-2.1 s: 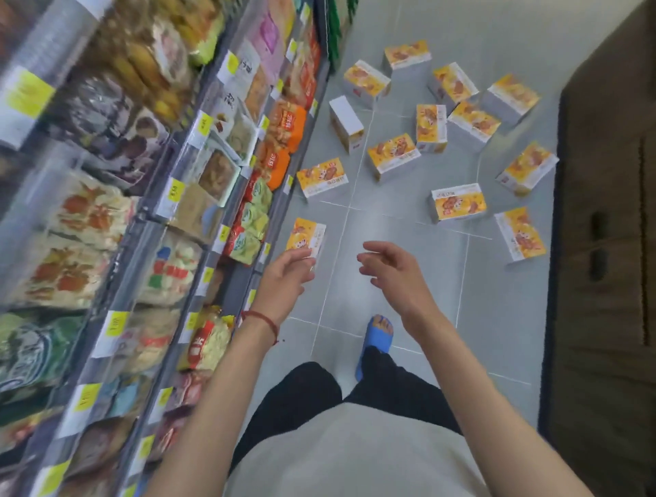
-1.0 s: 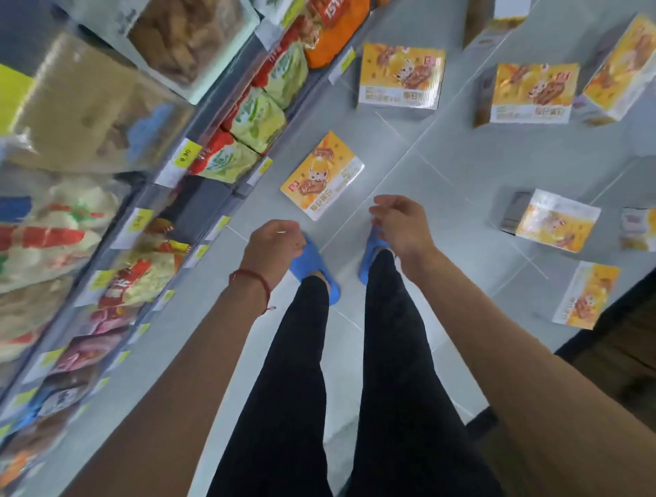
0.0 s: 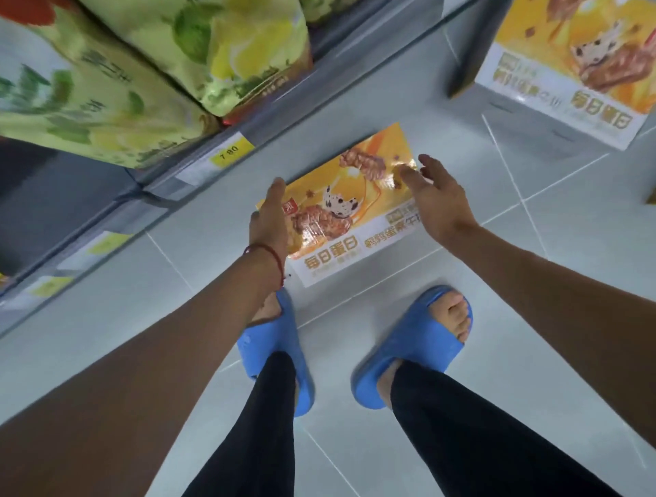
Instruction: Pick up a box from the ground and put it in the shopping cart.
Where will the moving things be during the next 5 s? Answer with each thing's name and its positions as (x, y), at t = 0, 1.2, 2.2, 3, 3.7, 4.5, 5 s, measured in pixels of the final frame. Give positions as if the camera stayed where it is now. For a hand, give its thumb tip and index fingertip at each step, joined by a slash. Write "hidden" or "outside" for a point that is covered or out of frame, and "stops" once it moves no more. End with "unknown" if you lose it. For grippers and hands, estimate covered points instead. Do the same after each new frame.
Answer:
yellow and white snack box: (348, 205) hidden hidden hidden hidden hidden outside

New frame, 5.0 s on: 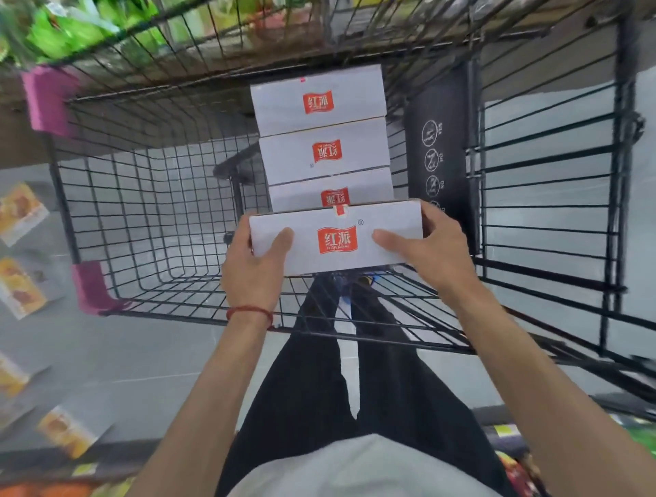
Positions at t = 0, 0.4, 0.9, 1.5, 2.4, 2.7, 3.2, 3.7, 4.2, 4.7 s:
yellow and white snack box: (336, 239) (346, 253) (338, 246) (338, 245) (342, 256) (342, 256) (342, 256) hidden hidden hidden
left hand: (289, 228)/(271, 218) (299, 245)/(284, 240) (302, 242)/(284, 235) (303, 237)/(284, 229) (209, 345)/(201, 326) (147, 460)/(134, 432) outside outside outside outside
right hand: (375, 235)/(394, 210) (383, 249)/(400, 225) (364, 240)/(384, 221) (375, 246)/(383, 224) (332, 288)/(325, 264) (227, 408)/(207, 391) outside outside outside outside

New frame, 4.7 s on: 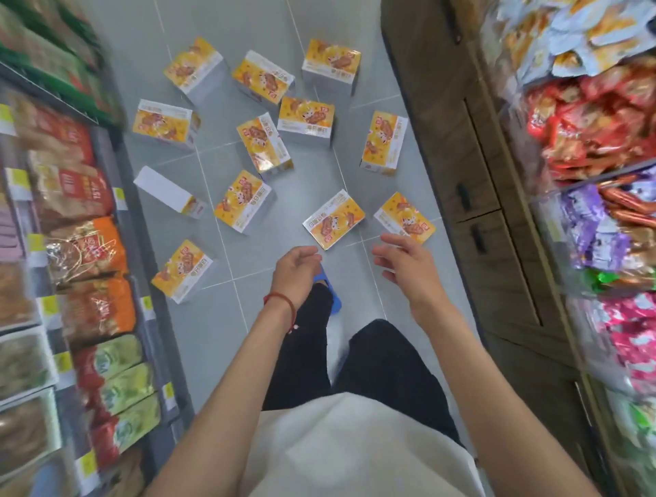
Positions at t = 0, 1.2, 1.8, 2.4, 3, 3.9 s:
yellow and white snack box: (334, 219) (333, 220) (334, 223) (331, 222) (349, 211) (374, 274)
left hand: (318, 259)/(321, 252) (323, 219)/(312, 233) (316, 219)/(313, 222) (309, 218)/(303, 219) (318, 192)/(313, 191) (377, 216)/(368, 208)
right hand: (383, 250)/(380, 236) (344, 203)/(354, 197) (343, 212)/(356, 206) (339, 201)/(348, 198) (371, 181)/(380, 184) (425, 289)/(435, 293)

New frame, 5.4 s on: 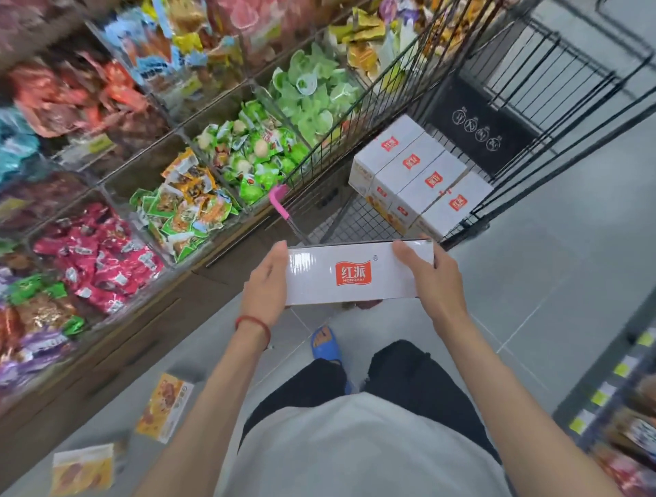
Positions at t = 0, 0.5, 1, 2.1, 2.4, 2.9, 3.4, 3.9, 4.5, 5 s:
yellow and white snack box: (357, 272) (374, 225) (361, 221) (329, 205) stops
left hand: (280, 241)/(288, 242) (322, 186)/(334, 198) (316, 195)/(330, 214) (314, 217)/(287, 216) (313, 220)/(291, 211) (305, 205)/(297, 197) (315, 250)/(310, 241) (303, 347)/(293, 335) outside outside
right hand: (397, 238)/(410, 234) (414, 171)/(420, 171) (389, 153)/(389, 164) (345, 186)/(354, 163) (347, 187)/(355, 166) (346, 198)/(344, 186) (364, 228)/(357, 214) (346, 310)/(331, 300) outside outside

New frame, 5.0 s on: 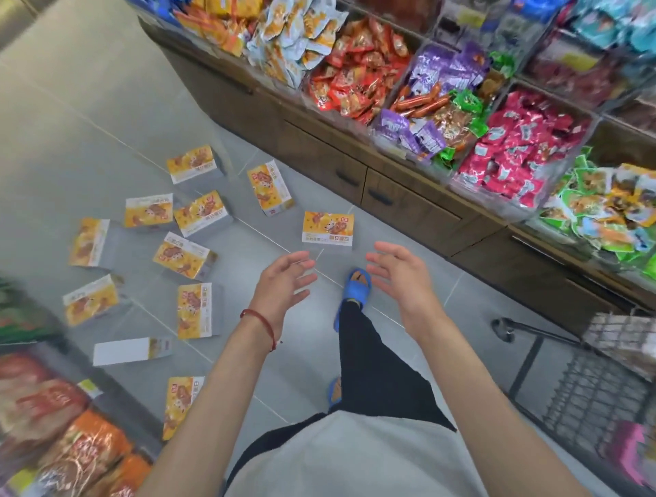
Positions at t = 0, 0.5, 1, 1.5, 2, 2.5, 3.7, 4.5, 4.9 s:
yellow and white snack box: (328, 229) (328, 229) (328, 229) (328, 229) (329, 229) (325, 230) (319, 227) (339, 204) (346, 222)
left hand: (306, 264)/(312, 257) (298, 176)/(304, 174) (286, 200)/(291, 198) (298, 226)/(299, 230) (314, 213)/(310, 222) (308, 217)/(302, 221) (308, 209)/(296, 206) (332, 169)/(320, 160) (351, 167)/(347, 169)
right hand: (376, 256)/(374, 247) (341, 174)/(341, 169) (328, 195)/(328, 190) (339, 233)/(338, 229) (341, 220)/(352, 224) (337, 218)/(350, 228) (333, 216)/(356, 219) (374, 203)/(396, 215) (386, 248)/(393, 256)

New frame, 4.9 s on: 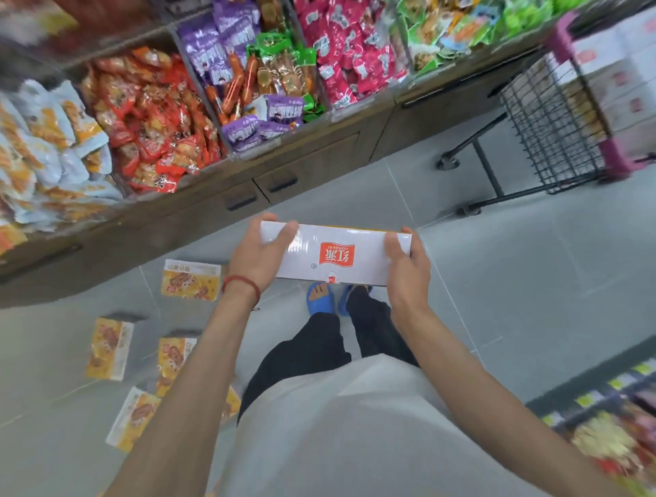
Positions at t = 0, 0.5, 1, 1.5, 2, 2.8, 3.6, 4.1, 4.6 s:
yellow and white snack box: (335, 254) (451, 281) (648, 305) outside outside outside (635, 62) (633, 62) (622, 66)
left hand: (296, 220)/(283, 220) (399, 221)/(394, 225) (581, 231)/(564, 231) outside outside outside (591, 90)/(561, 83) (580, 97)/(549, 89) (572, 100)/(543, 87)
right hand: (390, 236)/(393, 232) (499, 284)/(500, 276) outside/(650, 300) outside outside outside (628, 85)/(630, 62) (630, 84)/(633, 82) (601, 95)/(603, 91)

